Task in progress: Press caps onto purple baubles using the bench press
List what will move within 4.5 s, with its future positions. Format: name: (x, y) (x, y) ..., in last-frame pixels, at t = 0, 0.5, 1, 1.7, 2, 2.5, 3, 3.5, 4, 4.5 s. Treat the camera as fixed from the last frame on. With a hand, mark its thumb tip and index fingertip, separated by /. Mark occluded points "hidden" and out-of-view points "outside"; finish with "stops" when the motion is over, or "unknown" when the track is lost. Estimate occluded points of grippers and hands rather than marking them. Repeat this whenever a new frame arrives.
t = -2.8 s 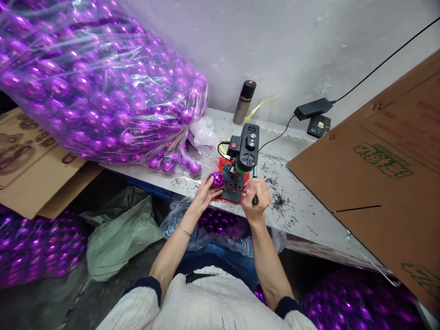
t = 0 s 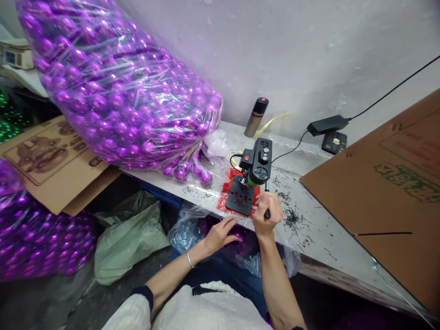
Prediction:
black press lever handle: (267, 214) (266, 214) (266, 213) (272, 210) (270, 210) (270, 213) (271, 213) (271, 210) (271, 211) (272, 202)
shiny purple bauble: hidden hidden (205, 160) (231, 194) (237, 190) (244, 194) (242, 195) (224, 207) (223, 188) (230, 198)
left hand: (240, 235)/(239, 219) (214, 156)/(213, 150) (208, 158)/(206, 156) (228, 186)/(227, 183) (242, 195)/(234, 183) (248, 200)/(242, 185) (245, 203)/(237, 188) (229, 215)/(220, 203) (216, 185)/(225, 187) (221, 194)/(235, 200)
right hand: (264, 199)/(256, 206) (262, 199)/(255, 207) (263, 199)/(256, 207) (267, 195)/(259, 202) (264, 196)/(257, 202) (265, 198)/(256, 202) (265, 198)/(257, 202) (265, 196)/(259, 203) (265, 196)/(258, 202) (259, 199)/(270, 190)

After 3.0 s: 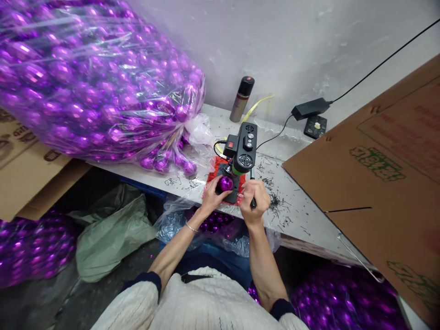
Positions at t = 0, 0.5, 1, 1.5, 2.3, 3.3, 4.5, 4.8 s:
black press lever handle: (254, 202) (254, 200) (254, 200) (254, 192) (254, 188) (256, 194) (243, 202) (255, 197)
shiny purple bauble: (226, 183) (209, 197) (206, 178) (214, 188) (219, 182) (230, 182) stops
left hand: (230, 192)/(222, 176) (213, 205)/(204, 194) (199, 176)/(209, 177) (205, 185)/(220, 189) (222, 183)/(217, 175) (235, 189)/(230, 175) (234, 190)/(229, 177) (232, 190)/(226, 176)
right hand: (248, 188)/(240, 192) (248, 186)/(242, 193) (248, 186)/(241, 192) (242, 189)/(252, 179) (238, 200)/(259, 186) (245, 185)/(246, 178) (241, 191)/(236, 195) (250, 181)/(242, 188)

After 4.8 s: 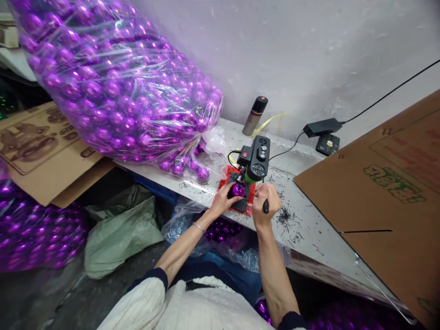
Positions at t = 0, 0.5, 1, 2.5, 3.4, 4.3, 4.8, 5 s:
black press lever handle: (266, 205) (266, 203) (264, 204) (266, 205) (257, 213) (267, 205) (262, 208) (261, 209)
shiny purple bauble: (238, 190) (230, 229) hidden hidden hidden hidden hidden hidden
shiny purple bauble: (203, 173) (203, 173) (203, 173) (237, 190) (241, 190) (232, 219) hidden hidden
left hand: (242, 199)/(237, 184) (234, 244)/(231, 216) (203, 165)/(205, 163) (240, 198)/(234, 184) (243, 198)/(239, 184) (237, 232)/(233, 209) (207, 156)/(206, 149) (210, 152)/(207, 143)
right hand: (263, 189)/(254, 196) (260, 190)/(255, 192) (259, 191)/(253, 195) (260, 190)/(254, 193) (255, 199)/(249, 202) (264, 190)/(256, 198) (259, 193)/(252, 200) (259, 194)/(251, 200)

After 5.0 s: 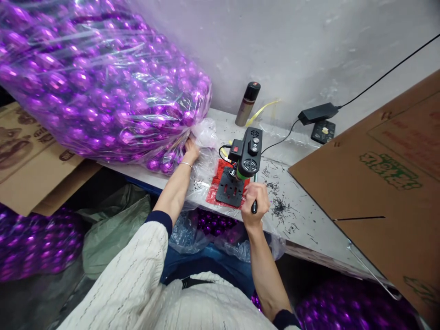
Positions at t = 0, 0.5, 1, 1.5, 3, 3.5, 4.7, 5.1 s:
black press lever handle: (254, 206) (254, 205) (255, 204) (257, 203) (250, 209) (254, 207) (254, 206) (263, 199)
shiny purple bauble: hidden (201, 159) (196, 170) (227, 183) (235, 186) (234, 185) hidden hidden
shiny purple bauble: hidden hidden hidden hidden hidden hidden (198, 152) (221, 187)
left hand: (201, 146)/(198, 137) (203, 166)/(202, 151) (197, 170)/(193, 159) (231, 191)/(225, 177) (237, 192)/(233, 180) (238, 192)/(233, 179) (202, 156)/(196, 144) (220, 186)/(218, 181)
right hand: (252, 191)/(244, 198) (252, 190)/(244, 196) (252, 189)/(245, 195) (253, 188)/(245, 193) (248, 197)/(241, 199) (253, 191)/(245, 198) (251, 191)/(243, 198) (257, 182)/(250, 193)

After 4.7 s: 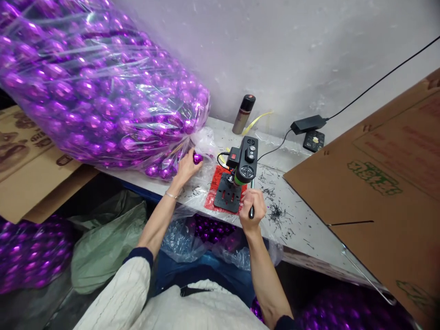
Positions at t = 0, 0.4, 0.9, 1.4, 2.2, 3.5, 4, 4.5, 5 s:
black press lever handle: (252, 211) (261, 203) (257, 206) (257, 208) (248, 214) (252, 210) (252, 209) (257, 206) (256, 206)
shiny purple bauble: (197, 158) (219, 192) (228, 192) (232, 191) (231, 191) hidden hidden hidden hidden
shiny purple bauble: hidden hidden hidden hidden hidden hidden (197, 163) (216, 193) (217, 189)
left hand: (201, 162)/(195, 151) (219, 191)/(217, 187) (231, 198)/(225, 186) (236, 197)/(231, 183) (235, 197)/(231, 184) (208, 158)/(207, 156) (196, 152)/(200, 155) (216, 189)/(217, 186) (222, 191)/(217, 183)
right hand: (249, 196)/(242, 203) (255, 188)/(248, 198) (253, 191)/(245, 198) (252, 193)/(245, 197) (246, 201)/(240, 204) (251, 195)/(242, 202) (251, 195)/(243, 202) (253, 191)/(245, 199) (252, 191)/(244, 197)

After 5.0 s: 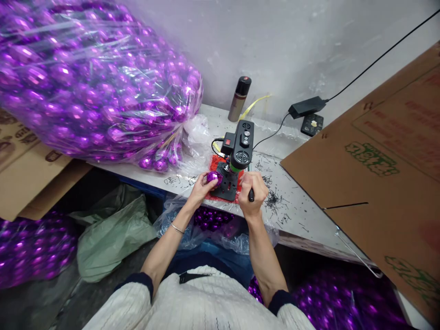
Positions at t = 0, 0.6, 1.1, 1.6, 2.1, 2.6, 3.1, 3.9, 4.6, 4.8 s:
black press lever handle: (251, 193) (251, 194) (250, 195) (250, 195) (249, 196) (244, 201) (243, 201) (246, 200) (243, 202) (243, 202)
shiny purple bauble: (213, 179) (213, 182) (216, 177) (224, 181) (229, 180) stops
left hand: (218, 180)/(212, 173) (208, 177)/(213, 178) (222, 182)/(214, 171) (228, 189)/(225, 174) stops
right hand: (247, 179)/(239, 185) (246, 179)/(240, 186) (246, 180)/(239, 187) (246, 181)/(239, 186) (246, 181)/(239, 188) (241, 188)/(235, 191) (241, 189)/(235, 193) (244, 185)/(237, 191) (241, 190)/(235, 193) (241, 190)/(235, 193)

